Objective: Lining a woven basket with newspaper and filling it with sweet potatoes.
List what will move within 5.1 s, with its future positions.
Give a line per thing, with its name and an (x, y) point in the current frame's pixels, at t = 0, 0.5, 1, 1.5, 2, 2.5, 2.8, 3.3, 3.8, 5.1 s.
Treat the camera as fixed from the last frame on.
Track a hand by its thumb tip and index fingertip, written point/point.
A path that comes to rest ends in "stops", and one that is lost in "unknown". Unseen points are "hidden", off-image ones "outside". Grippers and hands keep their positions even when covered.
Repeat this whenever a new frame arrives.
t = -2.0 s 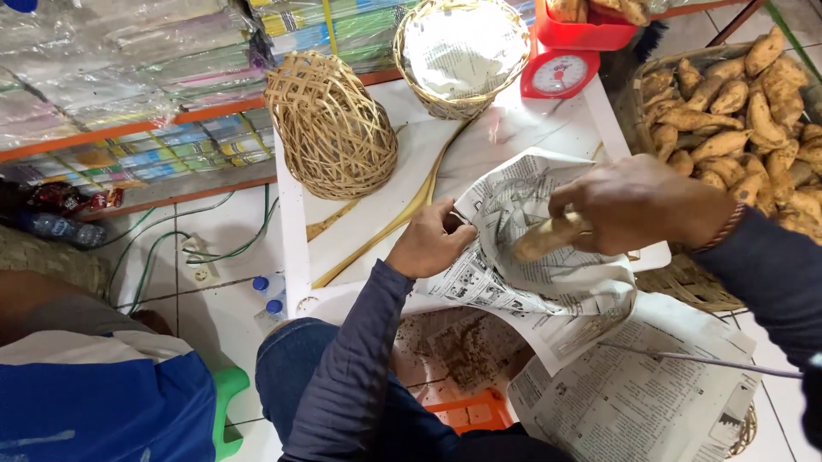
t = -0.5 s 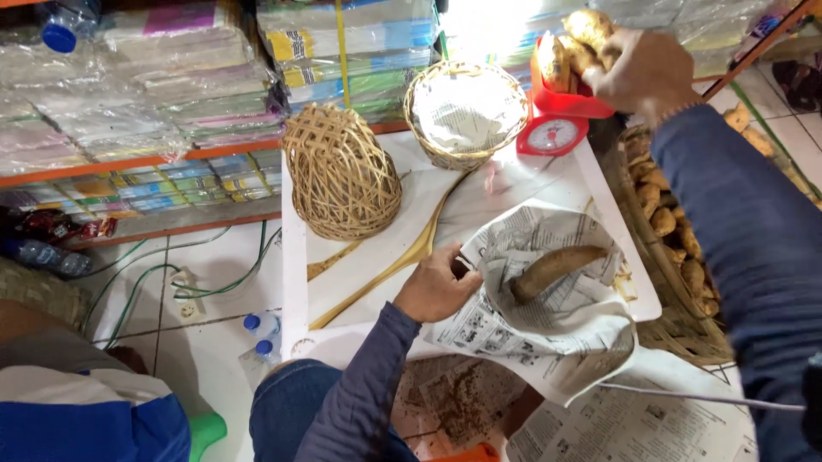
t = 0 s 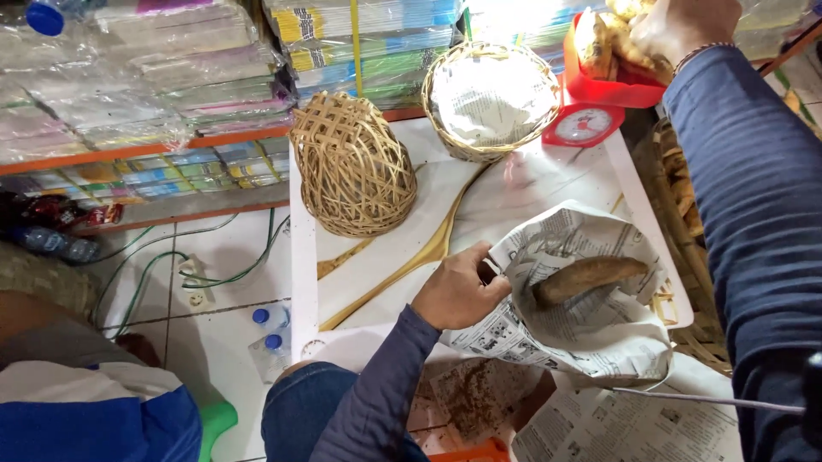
small speckled sweet potato: (638, 46) (601, 152) (550, 295) (539, 284) (552, 269) stops
slender tapered sweet potato: hidden hidden hidden hidden hidden hidden (631, 28) (661, 7) (625, 170) (526, 285)
left hand: (503, 280)/(487, 278) (499, 280)/(496, 270) (497, 286)/(498, 274) (498, 282)/(500, 270) (498, 280)/(497, 273) (496, 279)/(489, 277) (499, 278)/(502, 272) (502, 279)/(507, 270) (496, 280)/(505, 260) (492, 278)/(493, 269)

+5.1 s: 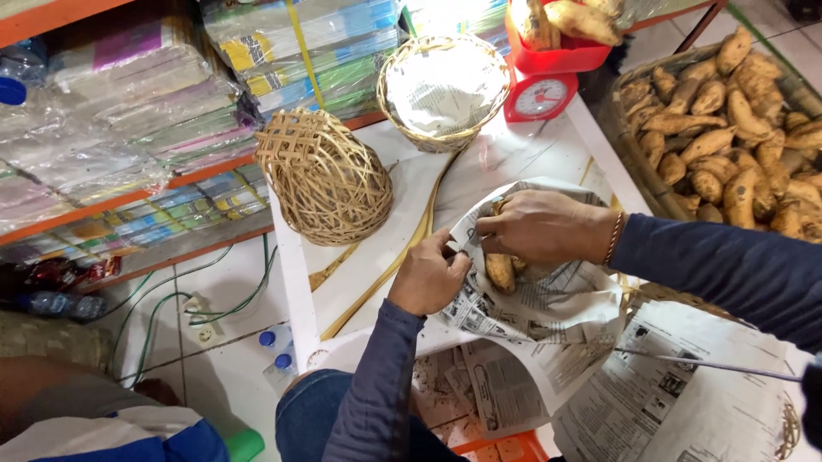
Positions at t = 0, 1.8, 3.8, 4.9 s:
slender tapered sweet potato: (498, 257) (473, 256) stops
large long pale sweet potato: (584, 22) hidden hidden outside

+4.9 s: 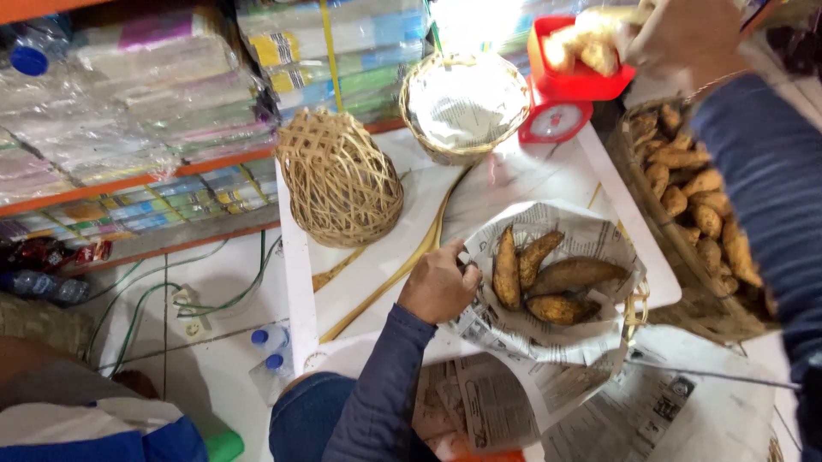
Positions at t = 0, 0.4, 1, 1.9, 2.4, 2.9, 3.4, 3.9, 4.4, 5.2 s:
large long pale sweet potato: (604, 26) (607, 194) (545, 301) (541, 293) (530, 287) (512, 291) (521, 297) (533, 270) (536, 285) (530, 275)
right hand: (619, 25)/(660, 28) (633, 191)/(635, 157) (557, 315)/(554, 293) (536, 314)/(522, 276) (516, 287)/(517, 241) (518, 316)/(521, 273) (528, 320)/(537, 294) (546, 288)/(537, 247) (536, 301)/(519, 260) (522, 265)/(522, 229)

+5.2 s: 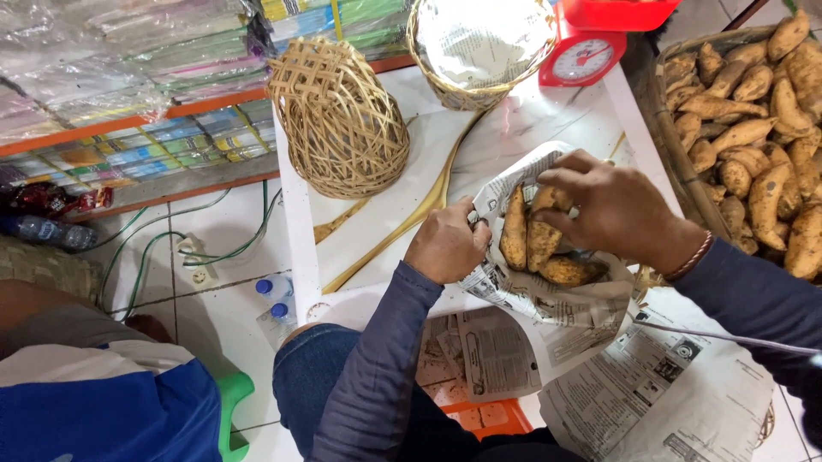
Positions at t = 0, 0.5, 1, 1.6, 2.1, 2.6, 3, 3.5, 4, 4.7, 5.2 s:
small rounded sweet potato: hidden outside outside (559, 126) (522, 269) (512, 263) (522, 269) stops
plump curved sweet potato: hidden hidden hidden hidden hidden hidden outside outside outside (633, 148) (566, 266)
left hand: (479, 226)/(477, 221) (483, 226)/(480, 209) (481, 224)/(480, 209) (481, 224)/(477, 206) (481, 227)/(476, 204) (479, 227)/(475, 205) (478, 226)/(475, 212) (479, 226)/(476, 206) (478, 227)/(476, 213) (478, 229)/(475, 208) (479, 229)/(478, 216)
right hand: (535, 219)/(537, 179) outside outside (624, 31)/(596, 32) (530, 281)/(507, 263) (514, 280)/(519, 257) (541, 191)/(560, 171) outside outside (636, 180)/(616, 127) (580, 238)/(540, 238)

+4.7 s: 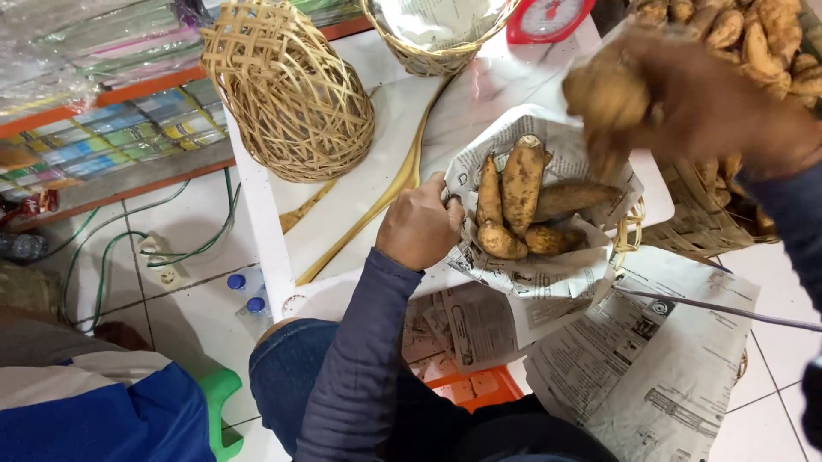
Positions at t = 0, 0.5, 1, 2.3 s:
plump curved sweet potato: (606, 103) (543, 233) (546, 227) (546, 227)
left hand: (451, 202)/(447, 180) (452, 203)/(451, 189) (453, 203)/(444, 179) (469, 219)/(452, 206)
right hand: (610, 138)/(588, 82) (556, 203)/(515, 206) (539, 188)/(540, 169) (590, 137)/(577, 129)

